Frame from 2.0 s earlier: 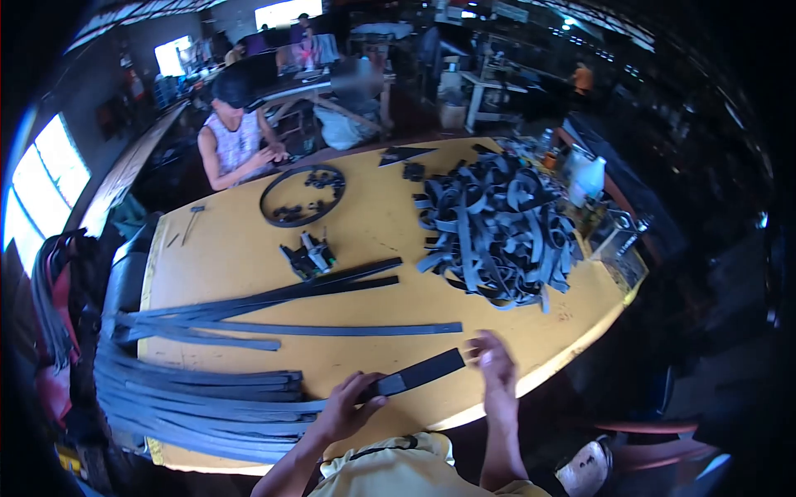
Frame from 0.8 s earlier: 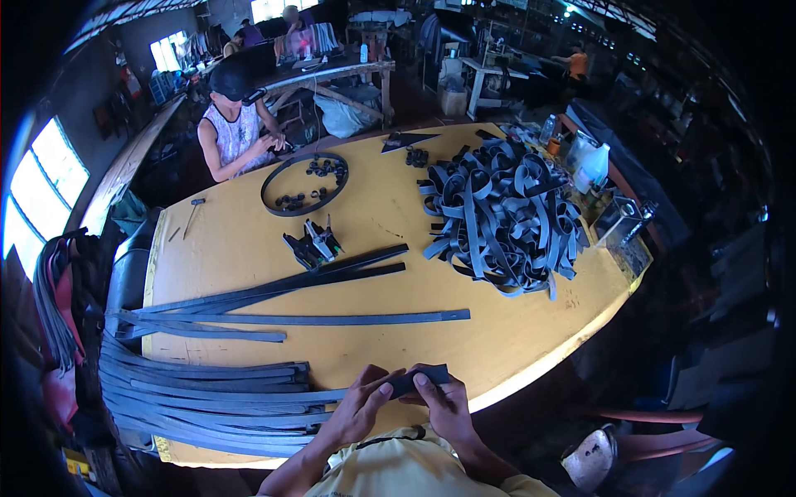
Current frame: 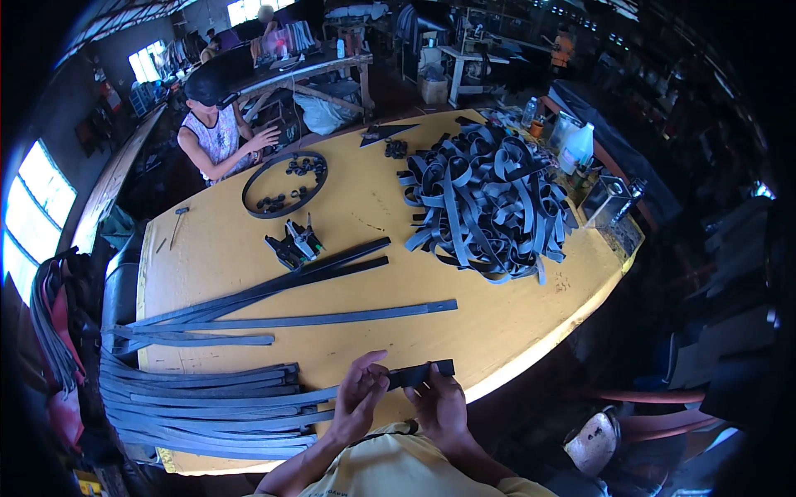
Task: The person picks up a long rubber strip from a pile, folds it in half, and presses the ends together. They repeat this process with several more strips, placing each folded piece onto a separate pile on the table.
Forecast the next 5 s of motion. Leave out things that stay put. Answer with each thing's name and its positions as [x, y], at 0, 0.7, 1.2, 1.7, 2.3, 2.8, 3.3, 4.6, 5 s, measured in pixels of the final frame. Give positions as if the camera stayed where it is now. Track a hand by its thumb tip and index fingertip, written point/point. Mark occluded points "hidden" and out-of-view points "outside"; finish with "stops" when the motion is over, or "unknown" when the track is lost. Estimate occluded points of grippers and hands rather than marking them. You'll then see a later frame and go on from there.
long dark rubber strip: [404, 378] [353, 384] [347, 385] [388, 384] [410, 375] [408, 369] [344, 374] stops
long dark rubber strip: [384, 379] [399, 399] [388, 411] [346, 400] [334, 393] [324, 386] [280, 393] [292, 404] [289, 399]
left hand: [385, 381]/[384, 357] [388, 405]/[378, 389] [368, 419]/[360, 408] [316, 406]/[300, 391] [292, 399]/[277, 388] [279, 391]/[266, 381] [240, 395]/[235, 393] [254, 411]/[251, 409] [257, 405]/[254, 402]
right hand: [438, 366]/[427, 362] [456, 359]/[447, 355] [480, 357]/[472, 351] [493, 348]/[486, 341] [501, 341]/[495, 336] [499, 337]/[490, 331] [427, 339]/[417, 333] [398, 340]/[388, 325] [337, 382]/[336, 370]

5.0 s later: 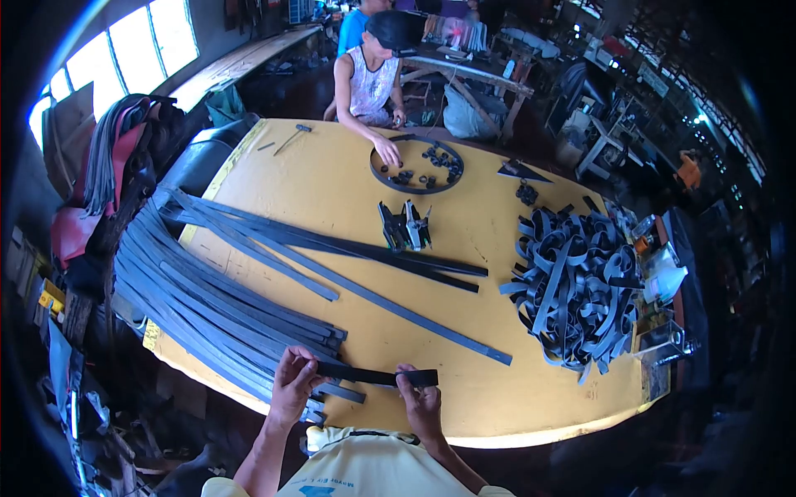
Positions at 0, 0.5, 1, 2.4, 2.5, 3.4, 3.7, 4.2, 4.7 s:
long dark rubber strip: [410, 378] [409, 387] [424, 381] [420, 376] [419, 375] [464, 384] [450, 397] [447, 387] [475, 379]
long dark rubber strip: [348, 373] [330, 389] [356, 382] [269, 343] [268, 340] [319, 360] [313, 379] [285, 385] [216, 347]
left hand: [311, 362]/[309, 357] [377, 389]/[380, 394] [339, 364]/[345, 380] [180, 303]/[182, 324] [183, 301]/[185, 321] [372, 384]/[360, 370] [359, 381]/[356, 377] [265, 354]/[258, 361] [204, 313]/[197, 323]
right hand: [400, 381]/[402, 368] [389, 387]/[389, 383] [452, 379]/[448, 376] [541, 377]/[538, 383] [540, 377]/[537, 383] [412, 381]/[419, 370] [379, 384]/[384, 381] [459, 391]/[470, 402] [507, 382]/[514, 392]

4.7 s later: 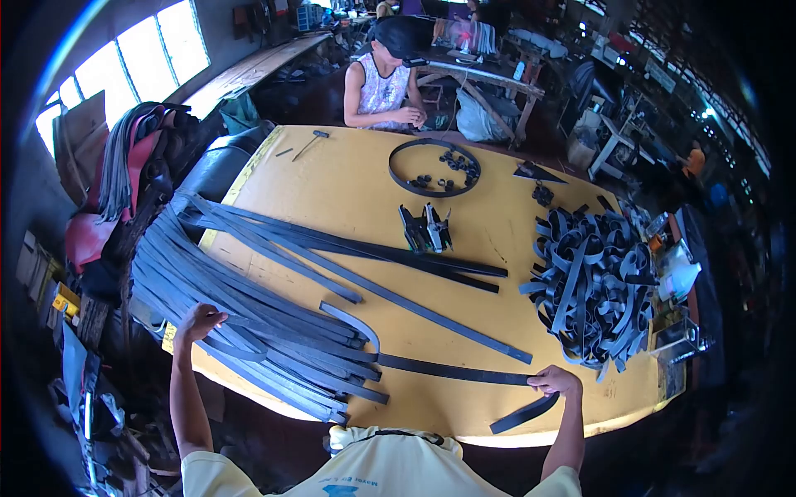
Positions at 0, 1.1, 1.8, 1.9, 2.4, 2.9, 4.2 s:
long dark rubber strip: [498, 378] [481, 368] [503, 382] [527, 386] [497, 383] [442, 368] [269, 266]
long dark rubber strip: [249, 344] [274, 318] [253, 331] [237, 328] [245, 337] stops
left hand: [227, 315]/[219, 325] [383, 374]/[377, 371] [230, 316]/[223, 322] [200, 310]/[194, 319] [286, 327]/[288, 331] [316, 297]/[332, 301] [95, 138]/[99, 146]
right hand: [528, 380]/[535, 390] [402, 369]/[408, 373] [519, 384]/[519, 391] [534, 386]/[534, 394] [498, 377]/[494, 381] [421, 376]/[421, 375] [518, 354]/[521, 342]

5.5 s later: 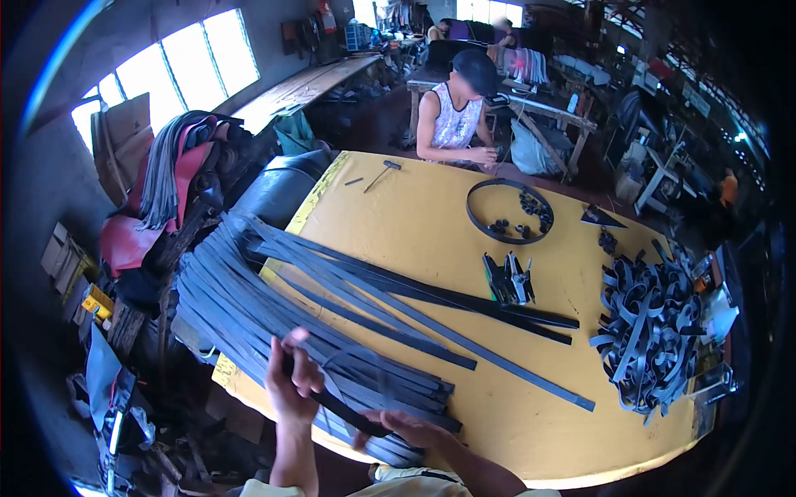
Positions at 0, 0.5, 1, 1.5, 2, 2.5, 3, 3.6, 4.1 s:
long dark rubber strip: [342, 409] [417, 427] [431, 429] [417, 425] [406, 422] [322, 412] [322, 287] [355, 305] [355, 305]
long dark rubber strip: hidden hidden hidden hidden hidden hidden hidden [315, 385] [333, 390]
left hand: [276, 339]/[309, 334] [250, 342]/[258, 335] [266, 338]/[274, 335] unknown
right hand: [372, 427]/[354, 418] [481, 440]/[481, 448] [538, 446]/[537, 448] unknown

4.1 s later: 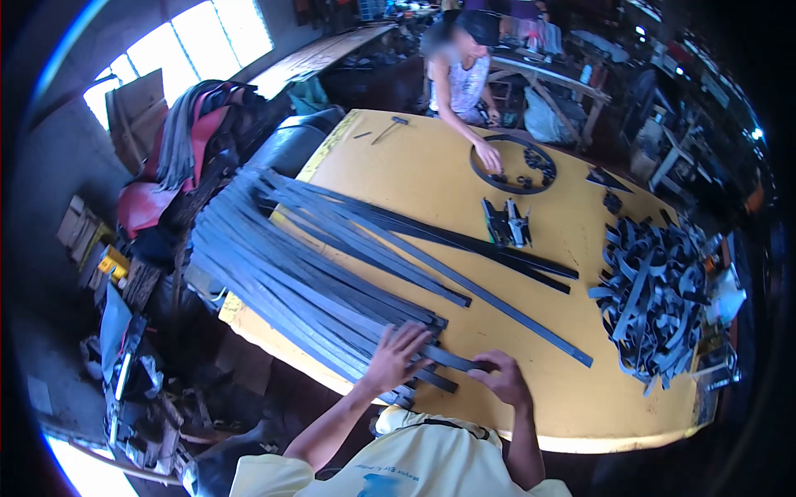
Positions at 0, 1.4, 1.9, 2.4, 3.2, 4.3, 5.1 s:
long dark rubber strip: [323, 304] [396, 327] [413, 338] [404, 334] [409, 337] [450, 379] [450, 276]
left hand: [429, 365]/[427, 335] [233, 222]/[213, 232] [548, 398]/[545, 385] [540, 395]/[540, 381] [542, 396]/[539, 382] [301, 300]/[311, 282] [419, 334]/[427, 319]
right hand: [475, 371]/[478, 359] [545, 411]/[549, 409] [569, 415]/[575, 401] [593, 402]/[597, 382] [585, 395]/[589, 389] [638, 427]/[637, 431] [584, 354]/[580, 357]

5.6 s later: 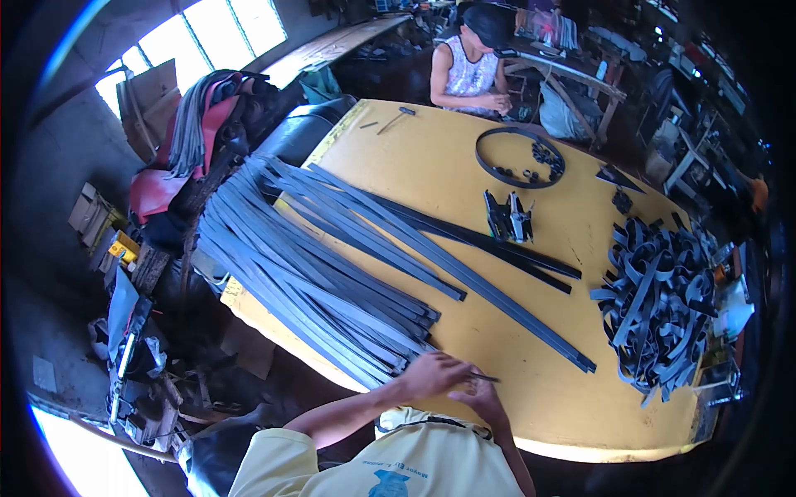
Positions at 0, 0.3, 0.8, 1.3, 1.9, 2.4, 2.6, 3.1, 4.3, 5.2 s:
long dark rubber strip: [336, 317] [383, 335] [397, 336] [409, 325] [434, 356] [475, 354] [472, 352] [475, 353] [472, 280] [444, 261]
left hand: [463, 382]/[468, 373] [542, 364]/[557, 352] [170, 178]/[172, 184] [406, 291]/[407, 272] [494, 417]/[504, 394] [538, 424]/[542, 408] [534, 427]/[540, 410] [542, 423]/[549, 404] [301, 136]/[290, 121] [390, 342]/[393, 331]
right hand: [462, 382]/[467, 372] [456, 377]/[466, 351] [572, 410]/[585, 411] [491, 376]/[498, 367] [559, 410]/[567, 412] [548, 429]/[563, 412] [544, 423]/[554, 411] [556, 418]/[569, 403] [597, 393]/[607, 387] [512, 364]/[518, 362]

